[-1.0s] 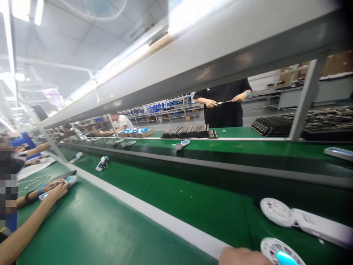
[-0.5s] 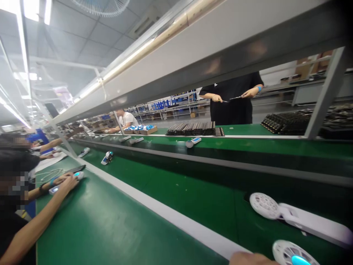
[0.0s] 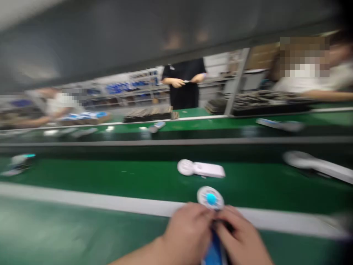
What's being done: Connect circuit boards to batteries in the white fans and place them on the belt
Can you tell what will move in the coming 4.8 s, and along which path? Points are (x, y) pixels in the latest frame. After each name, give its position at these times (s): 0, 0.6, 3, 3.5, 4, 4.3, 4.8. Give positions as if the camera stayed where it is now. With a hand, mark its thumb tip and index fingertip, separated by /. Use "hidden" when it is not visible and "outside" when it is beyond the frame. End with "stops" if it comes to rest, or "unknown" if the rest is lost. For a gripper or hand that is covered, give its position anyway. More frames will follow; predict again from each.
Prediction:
white handheld fan with blue battery and circuit board: (212, 221) (234, 229) (109, 257) stops
white handheld fan with blue battery and circuit board: (201, 169) (201, 169) (129, 171) (137, 186) outside outside outside
left hand: (212, 226)/(218, 219) (208, 220)/(215, 214) (164, 158)/(158, 153) (123, 181)/(120, 176) outside outside/(191, 234) outside
right hand: (214, 222)/(211, 230) (216, 221)/(225, 230) unknown

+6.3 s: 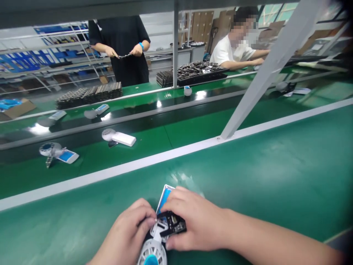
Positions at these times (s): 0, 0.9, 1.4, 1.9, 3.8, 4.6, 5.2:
white handheld fan with blue battery and circuit board: (158, 230) (167, 195) (164, 199) (165, 197) (36, 196) stops
white handheld fan with blue battery and circuit board: (119, 138) (119, 138) (119, 138) (119, 138) (121, 173) (172, 193) (176, 193)
left hand: (154, 214)/(154, 229) (175, 202)/(175, 213) (174, 204)/(175, 220) (171, 209)/(176, 223) (138, 172)/(139, 173) (164, 198)/(157, 202) (165, 174)/(173, 166)
right hand: (167, 256)/(163, 217) (171, 224)/(165, 189) (174, 233)/(164, 195) (174, 225)/(165, 194) (170, 200)/(165, 179) (173, 197)/(160, 170) (174, 218)/(174, 186)

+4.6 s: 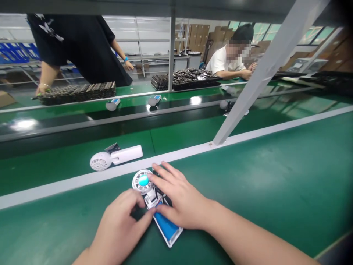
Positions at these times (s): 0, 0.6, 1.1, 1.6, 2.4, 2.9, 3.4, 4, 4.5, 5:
white handheld fan with blue battery and circuit board: (156, 206) (163, 206) (160, 218) (152, 242) (144, 257) (147, 256) (148, 255) (146, 256) (148, 253) (149, 252)
left hand: (150, 209)/(141, 213) (152, 182)/(162, 172) (163, 212)/(159, 219) (164, 225)/(163, 239) (160, 234)/(161, 246) (162, 233)/(158, 242) (163, 232)/(159, 240) (164, 233)/(157, 241) (165, 229)/(165, 236) (164, 230)/(164, 234)
right hand: (160, 207)/(147, 177) (159, 233)/(162, 196) (172, 228)/(172, 220) (166, 241)/(170, 223) (163, 238)/(163, 220) (167, 230)/(167, 210) (166, 228)/(166, 210) (165, 231)/(165, 214) (167, 231)/(166, 211) (169, 225)/(168, 210)

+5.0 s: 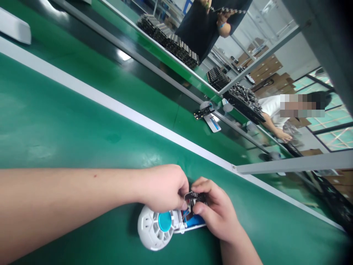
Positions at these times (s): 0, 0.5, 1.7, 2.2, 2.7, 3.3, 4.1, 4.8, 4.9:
white handheld fan with blue battery and circuit board: (174, 221) (174, 217) (177, 199) hidden hidden (205, 226) stops
white handheld fan with blue battery and circuit board: (209, 118) (209, 118) (209, 118) (204, 117) (198, 116) (269, 215) (245, 177) (225, 183) (222, 184)
left hand: (184, 209)/(180, 212) (187, 206)/(185, 211) (176, 201)/(178, 196) unknown
right hand: (194, 209)/(194, 195) (194, 210)/(196, 190) (191, 201)/(194, 180) unknown

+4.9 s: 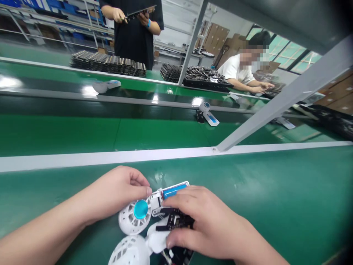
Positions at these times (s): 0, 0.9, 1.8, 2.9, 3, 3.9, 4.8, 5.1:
white handheld fan with blue battery and circuit board: (154, 205) (156, 214) (153, 217) (150, 218) (150, 217) (149, 212) (167, 198) (162, 209)
white handheld fan with blue battery and circuit board: (208, 114) (208, 114) (208, 114) (208, 114) (208, 114) (208, 114) (132, 122) (150, 152)
left hand: (153, 193)/(150, 195) (155, 208)/(161, 215) (161, 204)/(163, 214) (161, 202)/(160, 213) (159, 200)/(159, 212) (155, 195)/(149, 202) (144, 132)/(138, 131) (158, 140)/(149, 132)
right hand: (165, 240)/(161, 211) (174, 222)/(173, 203) (166, 211)/(163, 195) (164, 210)/(160, 194) (165, 204)/(161, 190) (165, 197)/(158, 185) (163, 193)/(162, 175) (170, 183)/(168, 172)

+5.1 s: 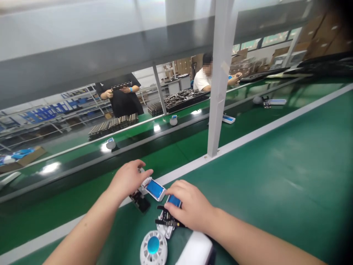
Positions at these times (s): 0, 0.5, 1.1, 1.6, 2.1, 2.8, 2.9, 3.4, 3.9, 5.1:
white handheld fan with blue battery and circuit board: (149, 185) (148, 182) (157, 167) (161, 178) (152, 206) (143, 215) (144, 215) (147, 214) (147, 223) (137, 232)
left hand: (152, 173)/(146, 169) (143, 168)/(140, 166) (154, 159)/(149, 156) (149, 170)/(149, 170) (155, 204)/(157, 205) (163, 219)/(169, 222) (164, 220)/(171, 224) (164, 218)/(166, 233) (163, 230)/(160, 238) (155, 233)/(161, 230)
right hand: (168, 205)/(164, 197) (168, 207)/(163, 202) (169, 203)/(162, 196) (171, 200)/(168, 199) (172, 219)/(168, 219) (175, 223)/(170, 213) (172, 223)/(169, 211) (166, 221)/(161, 207) (167, 228)/(159, 213) (166, 216)/(159, 211)

